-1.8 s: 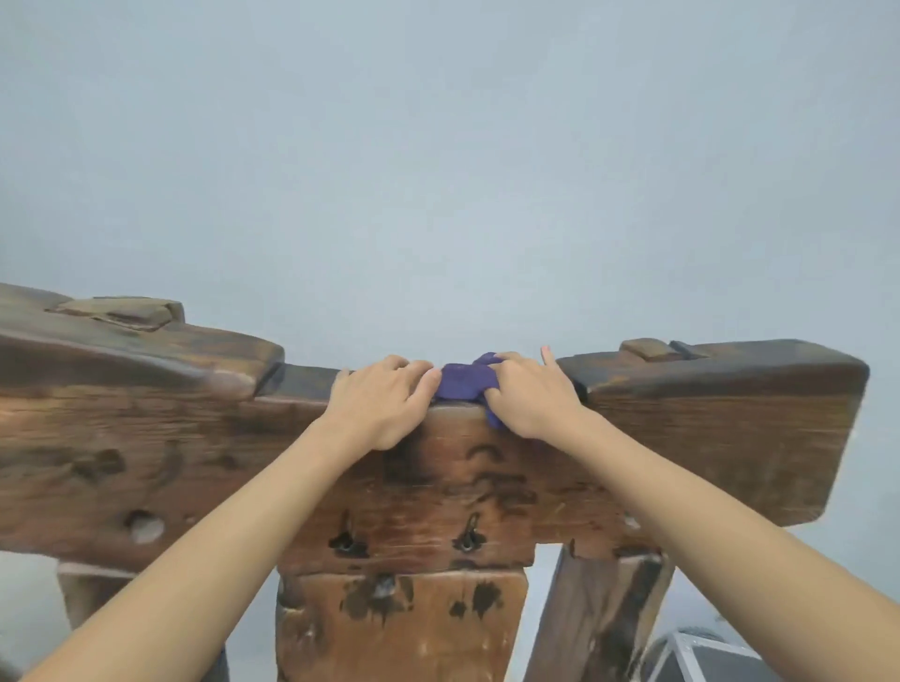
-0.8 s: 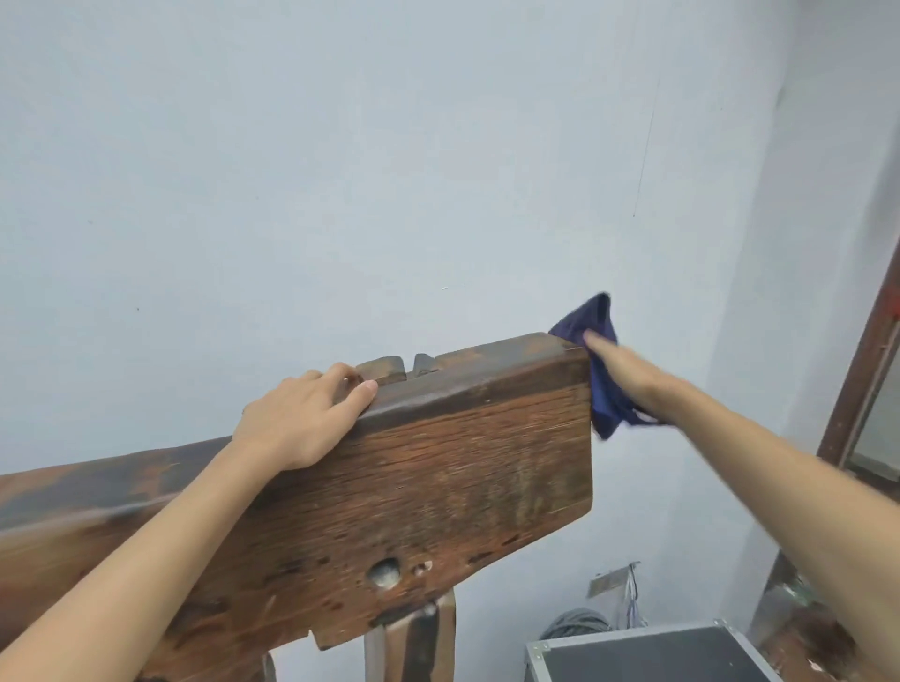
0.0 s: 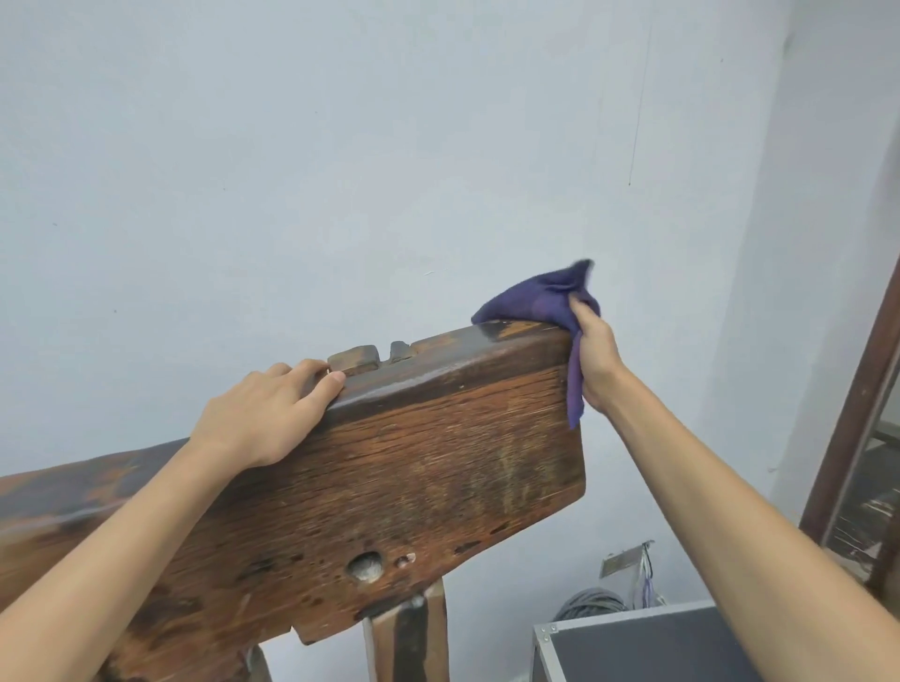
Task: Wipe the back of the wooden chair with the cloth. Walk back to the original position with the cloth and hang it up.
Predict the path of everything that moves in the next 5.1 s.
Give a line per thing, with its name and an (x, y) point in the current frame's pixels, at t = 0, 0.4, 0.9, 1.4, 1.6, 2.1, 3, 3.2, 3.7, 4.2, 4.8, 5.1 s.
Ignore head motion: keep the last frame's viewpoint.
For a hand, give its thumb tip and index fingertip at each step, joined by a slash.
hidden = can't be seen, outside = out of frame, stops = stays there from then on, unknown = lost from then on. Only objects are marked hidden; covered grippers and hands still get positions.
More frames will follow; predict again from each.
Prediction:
purple cloth: (548, 307) (599, 444) (353, 368) (455, 312) (370, 323) (26, 448) outside outside outside outside hidden hidden
left hand: (334, 369)/(330, 368) (335, 369)/(328, 373) (267, 340)/(305, 373) (279, 342)/(312, 370) (227, 332)/(285, 357) outside outside outside outside outside unknown
right hand: (569, 293)/(536, 306) (592, 431)/(565, 440) (355, 393)/(340, 353) (466, 310)/(472, 325) (380, 325)/(380, 349) (39, 451)/(73, 453) outside outside outside (19, 649)/outside unknown

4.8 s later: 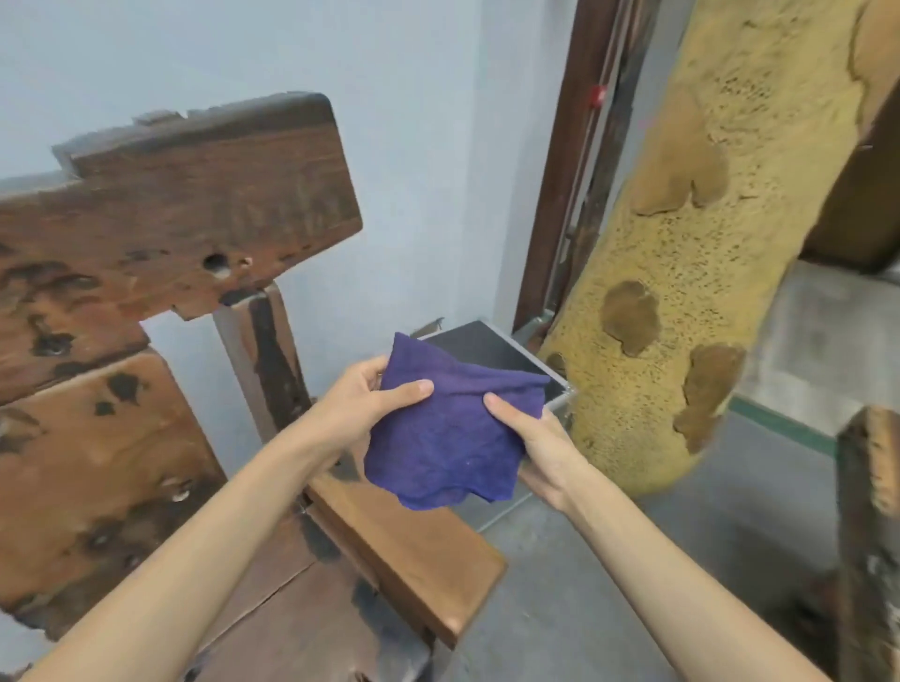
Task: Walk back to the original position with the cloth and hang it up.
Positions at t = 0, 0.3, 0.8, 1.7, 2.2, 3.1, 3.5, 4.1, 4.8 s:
purple cloth: (450, 429) (607, 462) (739, 455) outside outside outside outside outside outside
left hand: (435, 385)/(436, 373) (574, 418)/(581, 411) (722, 399)/(727, 400) (891, 380)/outside (878, 326)/(884, 324) outside outside outside outside
right hand: (482, 399)/(475, 390) (652, 442)/(638, 439) (815, 462)/(796, 458) outside outside outside outside outside outside

